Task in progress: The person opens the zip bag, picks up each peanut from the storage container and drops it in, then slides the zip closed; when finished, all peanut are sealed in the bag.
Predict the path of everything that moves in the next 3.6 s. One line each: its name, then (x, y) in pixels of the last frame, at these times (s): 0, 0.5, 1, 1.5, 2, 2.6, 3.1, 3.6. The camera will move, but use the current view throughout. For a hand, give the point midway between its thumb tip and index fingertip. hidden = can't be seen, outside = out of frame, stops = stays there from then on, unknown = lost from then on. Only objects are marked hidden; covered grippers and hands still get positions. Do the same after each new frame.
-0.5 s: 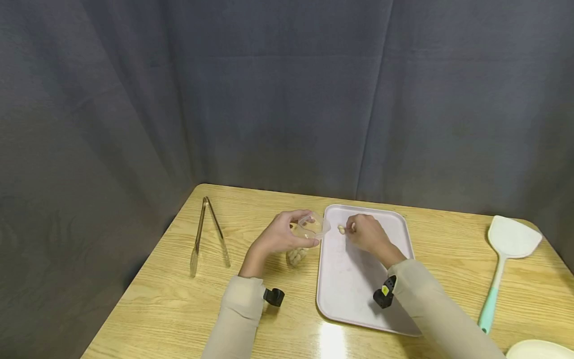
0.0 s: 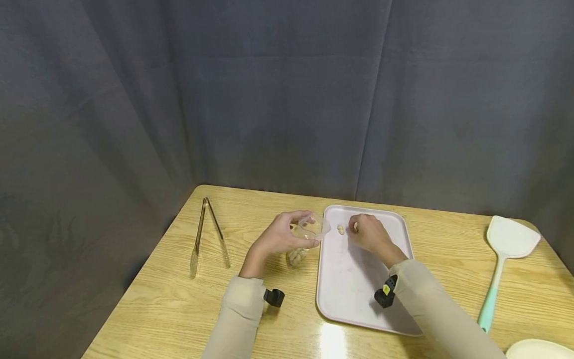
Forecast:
peanut: (355, 227) (339, 220) (319, 220) hidden hidden hidden hidden hidden
peanut: (341, 229) hidden hidden hidden hidden hidden (340, 227) (338, 206)
right hand: (348, 227) (330, 218) (313, 221) (311, 220) (313, 218) (334, 222) (338, 224) (334, 211)

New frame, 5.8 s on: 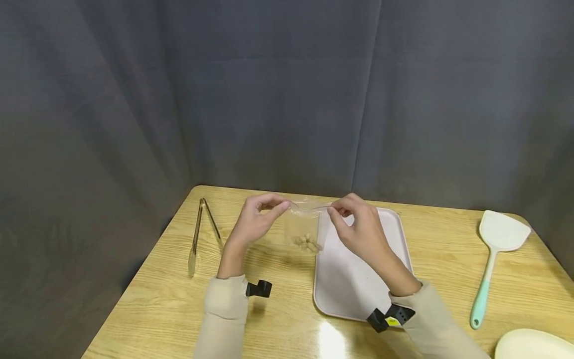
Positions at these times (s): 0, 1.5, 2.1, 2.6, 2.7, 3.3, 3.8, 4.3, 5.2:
clear zip bag with peanuts: (306, 228) (331, 235) (331, 234) (331, 232) (327, 231) (334, 232) (335, 237) (327, 235) (289, 256)
left hand: (290, 204) (324, 212) (322, 210) (320, 208) (319, 207) (319, 207) (327, 213) (325, 211) (278, 227)
right hand: (328, 209) (335, 216) (341, 216) (346, 216) (347, 216) (357, 219) (334, 214) (337, 219) (314, 238)

